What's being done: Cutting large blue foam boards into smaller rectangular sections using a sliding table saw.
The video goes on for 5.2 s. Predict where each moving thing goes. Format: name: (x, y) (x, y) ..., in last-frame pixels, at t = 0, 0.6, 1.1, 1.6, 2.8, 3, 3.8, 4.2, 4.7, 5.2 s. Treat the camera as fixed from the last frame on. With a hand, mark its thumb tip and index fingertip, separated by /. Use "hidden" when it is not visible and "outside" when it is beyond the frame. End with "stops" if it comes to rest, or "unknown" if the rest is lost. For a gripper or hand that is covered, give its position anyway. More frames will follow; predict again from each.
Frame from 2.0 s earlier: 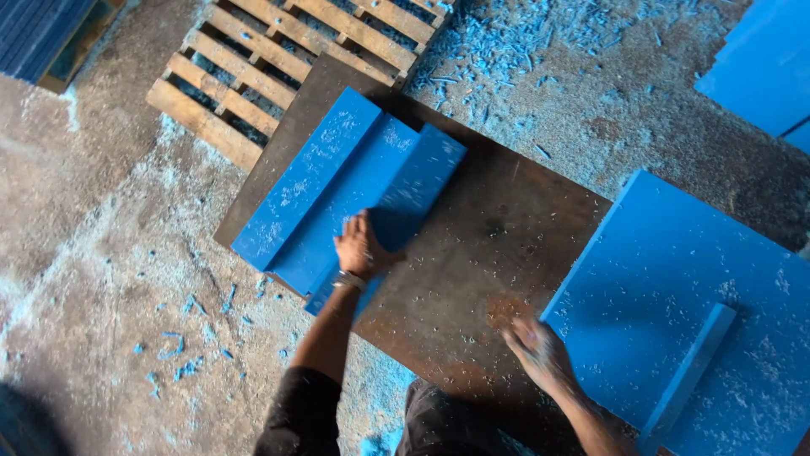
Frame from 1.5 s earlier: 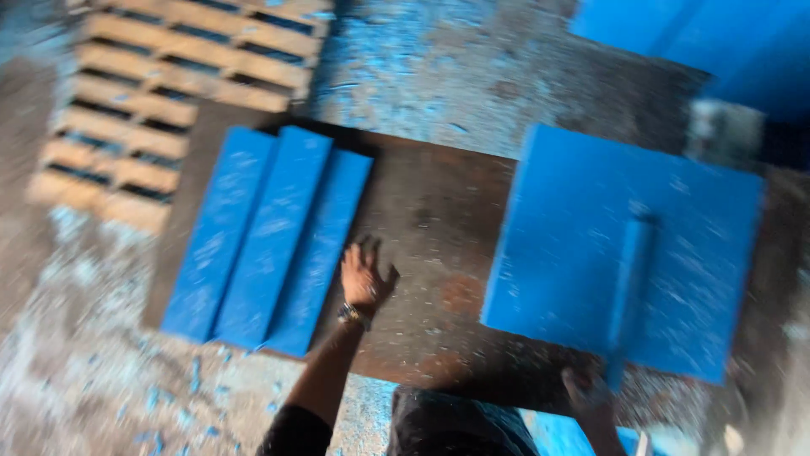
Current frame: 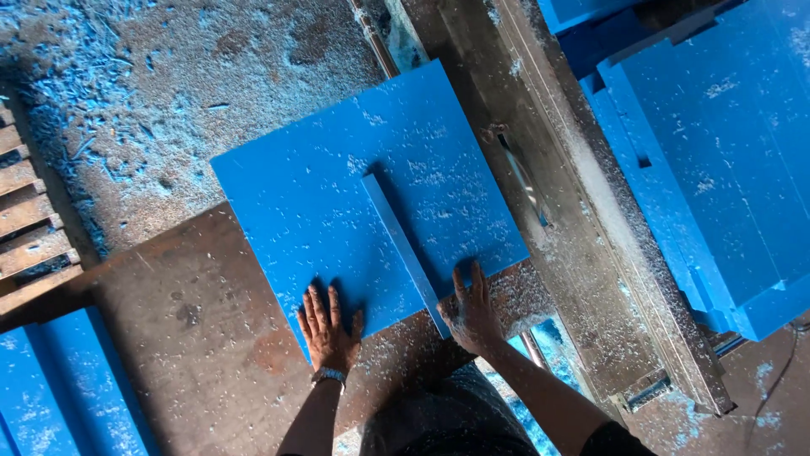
large blue foam board: (370, 209) (375, 217) (373, 210) (358, 203) (408, 194) (406, 189) (408, 178) (404, 179) (411, 178) (414, 175)
narrow blue push stick: (406, 256) (406, 256) (406, 256) (406, 256) (406, 256) (406, 256) (406, 256) (439, 223) (504, 251) (607, 304)
rusty metal sliding saw table: (225, 332) (228, 338) (225, 328) (211, 322) stops
left hand: (361, 313)/(330, 287) (362, 314)/(331, 288) (359, 307)/(328, 281) (275, 272)/(252, 276) (322, 248)/(302, 248) (318, 257)/(306, 248) (342, 247)/(313, 245) (359, 255)/(316, 247) (420, 293)/(397, 252) (423, 288)/(396, 252)
right hand: (438, 306)/(456, 269) (441, 311)/(456, 272) (443, 309)/(456, 268) (459, 280)/(482, 237) (528, 255)/(533, 259) (532, 244)/(534, 247) (511, 262)/(517, 264) (455, 285)/(472, 275) (537, 310)/(544, 309) (642, 366)/(656, 379)

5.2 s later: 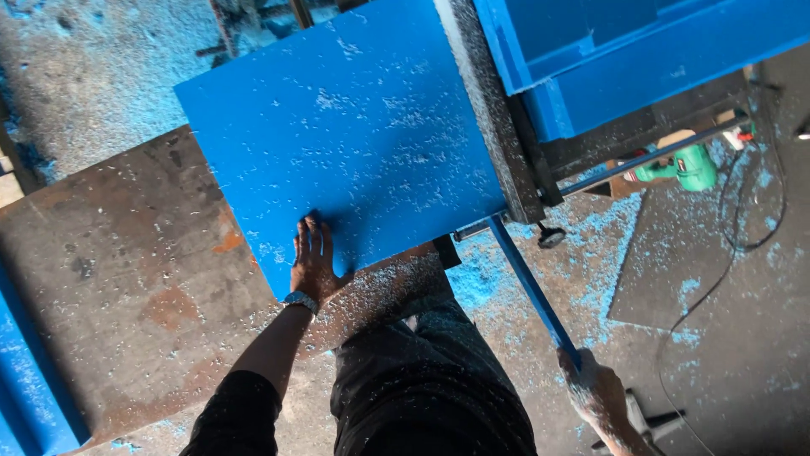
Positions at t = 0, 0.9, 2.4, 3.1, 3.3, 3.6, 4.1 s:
large blue foam board: (348, 142) (351, 143) (353, 146) (356, 152) (354, 152) (360, 155) (363, 151)

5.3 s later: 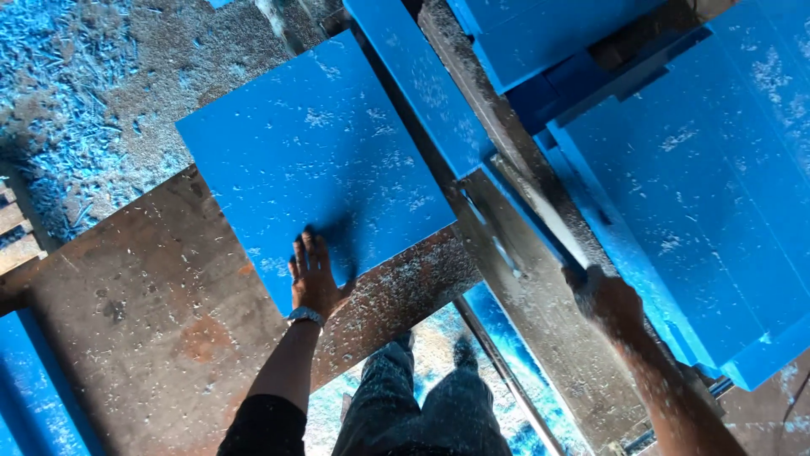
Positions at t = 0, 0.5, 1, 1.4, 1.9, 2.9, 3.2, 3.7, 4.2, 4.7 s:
large blue foam board: (316, 171) (296, 169) (297, 173) (297, 173) (297, 173) (297, 173) (297, 173) (288, 170) (283, 161) (293, 164)
narrow blue push stick: (537, 224) (362, 214) (303, 205) stops
blue foam strip: (420, 79) (413, 58) (413, 58) (405, 42) (194, 163) (71, 406) (58, 385) (33, 385) stops
rusty metal sliding saw table: (154, 324) (157, 314) (157, 314) (157, 314) (157, 314) (157, 314) (157, 314) (157, 314) (153, 303) (151, 305)
left hand: (355, 278)/(319, 234) (329, 261)/(293, 231) (323, 214)/(278, 196) (319, 200)/(274, 189) (238, 292)/(223, 272) outside outside (269, 259)/(227, 246) (276, 250)/(236, 242) (279, 252)/(236, 243)
right hand: (562, 274)/(587, 286) (401, 265)/(401, 266) (385, 63)/(400, 14) (362, 36)/outside (167, 162)/(178, 116) (219, 353)/(241, 339) (318, 316)/(335, 302) (351, 239)/(361, 215) (354, 228)/(387, 177) (356, 232)/(385, 189)

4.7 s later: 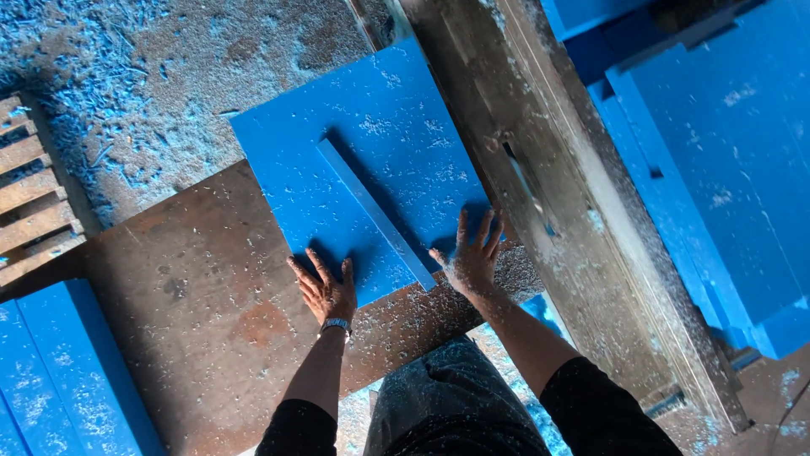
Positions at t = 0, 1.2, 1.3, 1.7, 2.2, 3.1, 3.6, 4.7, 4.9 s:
large blue foam board: (370, 175) (368, 182) (367, 180) (364, 177) (367, 185) (442, 162) (452, 150) (450, 142) (454, 137)
narrow blue push stick: (377, 214) (377, 214) (377, 214) (377, 214) (377, 214) (377, 214) (377, 214) (566, 257) (612, 284)
left hand: (348, 263)/(307, 251) (348, 264)/(304, 251) (348, 262)/(304, 249) (348, 262)/(302, 251) (333, 253)/(285, 253) (398, 220)/(366, 217) (416, 210)/(381, 209) (450, 260)/(429, 226) (452, 263)/(431, 226)
right hand: (429, 250)/(464, 210) (473, 71)/(494, 38) (484, 91)/(507, 60) (562, 268)/(581, 269) (481, 239)/(483, 265) (551, 223)/(545, 235) (565, 204)/(554, 221) (596, 323)/(594, 327) (636, 355)/(646, 363)

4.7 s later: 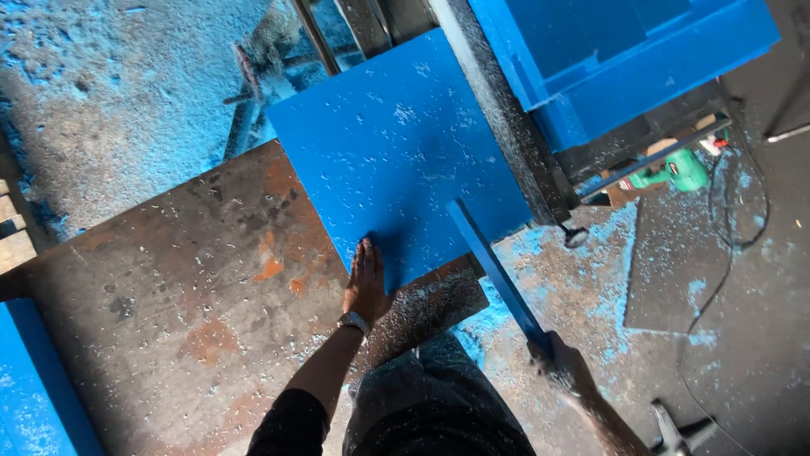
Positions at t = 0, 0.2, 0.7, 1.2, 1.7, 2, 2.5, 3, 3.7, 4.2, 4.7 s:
narrow blue push stick: (502, 281) (545, 308) (572, 294) (569, 291) stops
right hand: (533, 344)/(532, 347) (570, 375)/(580, 381) (598, 357)/(616, 370) (595, 350)/(614, 361) stops

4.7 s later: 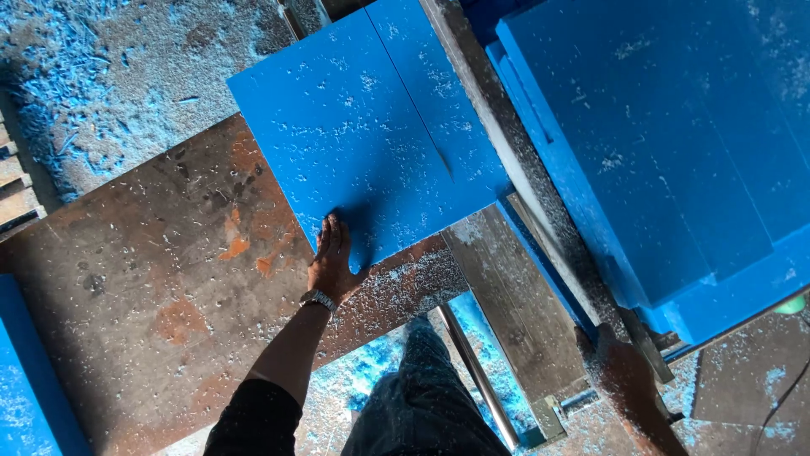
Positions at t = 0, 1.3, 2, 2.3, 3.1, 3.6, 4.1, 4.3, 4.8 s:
large blue foam board: (373, 129) (330, 152) stops
narrow blue push stick: (548, 271) (497, 201) (319, 204) stops
blue foam strip: hidden (404, 19) (404, 19) (399, 18) (126, 267) outside outside outside outside
left hand: (369, 262)/(342, 222) (322, 274)/(297, 239) (307, 265)/(288, 231) (308, 257)/(290, 232) (175, 380)/(177, 364) outside outside outside (85, 385)/(69, 375)
right hand: (580, 336)/(603, 346) (503, 259)/(528, 276) (351, 91)/(371, 73) (378, 39)/outside (127, 278)/(148, 233) (190, 359)/(197, 343) (268, 340)/(284, 336) (278, 351)/(296, 343) (287, 351)/(305, 351)

